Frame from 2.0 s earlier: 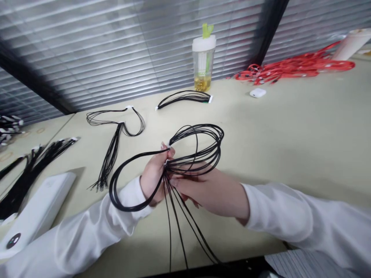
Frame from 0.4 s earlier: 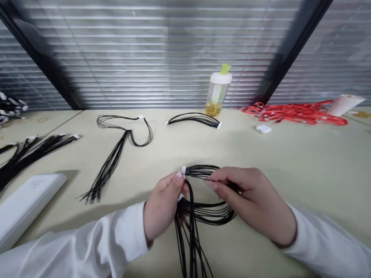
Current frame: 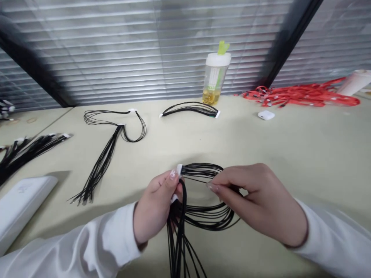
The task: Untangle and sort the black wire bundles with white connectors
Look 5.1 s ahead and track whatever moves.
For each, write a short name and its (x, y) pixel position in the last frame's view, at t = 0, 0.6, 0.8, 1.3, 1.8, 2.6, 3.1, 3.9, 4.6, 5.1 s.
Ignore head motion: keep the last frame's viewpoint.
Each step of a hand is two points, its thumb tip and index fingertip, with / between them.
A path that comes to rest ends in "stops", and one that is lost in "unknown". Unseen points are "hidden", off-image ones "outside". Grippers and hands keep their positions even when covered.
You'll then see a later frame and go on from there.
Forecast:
black wire bundle with white connectors: (192, 201) (192, 201) (194, 202) (197, 209) (195, 194) (191, 192) (199, 203) (200, 216) stops
left hand: (182, 170)/(179, 194) (182, 171)/(180, 196) (187, 173)/(185, 197) (190, 177)/(187, 198) (175, 167)/(175, 183) (171, 165)/(174, 180) (178, 170)/(180, 192) (182, 183)/(185, 203) stops
right hand: (218, 186)/(214, 197) (218, 189)/(214, 199) (213, 189)/(211, 198) (208, 188)/(206, 195) (198, 239)/(213, 248) (271, 196)/(262, 194) unknown

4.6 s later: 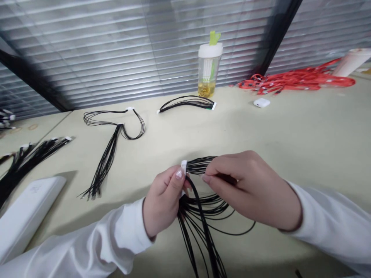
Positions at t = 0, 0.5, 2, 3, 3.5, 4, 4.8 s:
black wire bundle with white connectors: (200, 198) (200, 199) (202, 201) (202, 200) (172, 168) (180, 176) (179, 175)
left hand: (183, 169)/(187, 188) (184, 170)/(187, 190) (187, 171)/(189, 190) (188, 170)/(190, 188) (169, 155)/(169, 165) (171, 156)/(174, 168) (173, 161)/(176, 171)
right hand: (209, 178)/(213, 188) (209, 179)/(213, 190) (207, 174)/(220, 188) (204, 174)/(205, 183) (223, 203)/(236, 219) (177, 205)/(177, 208) (190, 191)/(180, 191)

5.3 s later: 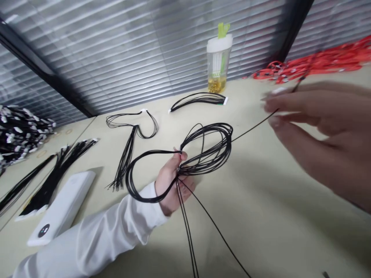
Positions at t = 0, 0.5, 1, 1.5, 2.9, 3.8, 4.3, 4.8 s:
black wire bundle with white connectors: (185, 162) (197, 179) (206, 189) (208, 190) (200, 176) (209, 175) (218, 199) (219, 199)
left hand: (180, 151)/(183, 161) (186, 152)/(189, 166) (193, 157)/(193, 176) (194, 160)/(195, 182) (186, 152)/(187, 164) (188, 155)/(192, 168) (198, 171)/(204, 188) (199, 173)/(206, 191)

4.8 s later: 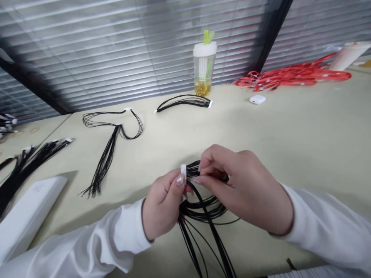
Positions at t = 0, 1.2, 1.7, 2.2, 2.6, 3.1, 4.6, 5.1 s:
black wire bundle with white connectors: (200, 201) (180, 170) (169, 157) (191, 186) (194, 190) (193, 193) (196, 185) (197, 196)
left hand: (181, 175)/(188, 192) (168, 157)/(168, 163) (158, 150)/(162, 158) (172, 160)/(175, 180) (176, 164)/(178, 185) (180, 168)/(181, 188) (172, 162)/(177, 181) (177, 173)/(181, 193)
right hand: (203, 177)/(206, 173) (184, 212)/(194, 230) (255, 117)/(245, 94) (211, 167)/(211, 177) (208, 176)/(210, 187) (209, 177)/(206, 189) unknown

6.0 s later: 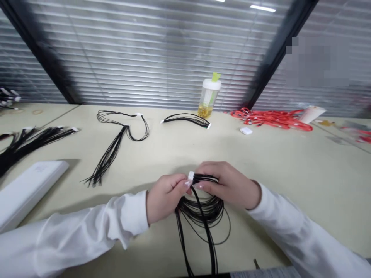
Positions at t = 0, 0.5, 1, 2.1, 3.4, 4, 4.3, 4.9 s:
black wire bundle with white connectors: (202, 205) (199, 185) (196, 195) (181, 184) (209, 129) stops
black wire bundle with white connectors: (120, 138) (120, 138) (120, 138) (120, 138) (124, 136) (136, 131) (146, 117) (164, 119)
left hand: (190, 181)/(188, 196) (168, 152)/(154, 166) (165, 146)/(154, 157) (147, 145)/(134, 151) (133, 127)/(132, 129) (146, 115)/(145, 116) (171, 95)/(174, 100) (192, 96)/(193, 101)
right hand: (200, 182)/(199, 176) (259, 202)/(250, 203) unknown

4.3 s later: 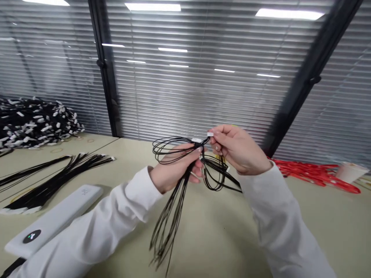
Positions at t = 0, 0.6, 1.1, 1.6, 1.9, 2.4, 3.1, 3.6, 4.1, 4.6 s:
black wire bundle with white connectors: (185, 166) (213, 176) (223, 187) (188, 213) (189, 227) (201, 225) (192, 215) (192, 206) (199, 211) (198, 213)
left hand: (203, 150)/(204, 152) (222, 157)/(222, 159) (203, 149)/(207, 148) (205, 174)/(195, 193) (201, 193)/(191, 213) (203, 195)/(200, 207) (185, 183)/(184, 199) (185, 179)/(184, 196) (191, 184)/(189, 205) (193, 186)/(190, 206)
right hand: (209, 133)/(212, 135) (225, 138)/(222, 141) (229, 148)/(229, 137) (181, 192)/(186, 172) (186, 210)/(188, 190) (198, 197)/(193, 198) (210, 198)/(222, 206) (196, 204)/(200, 225) (190, 210)/(196, 220) (189, 204)/(194, 221)

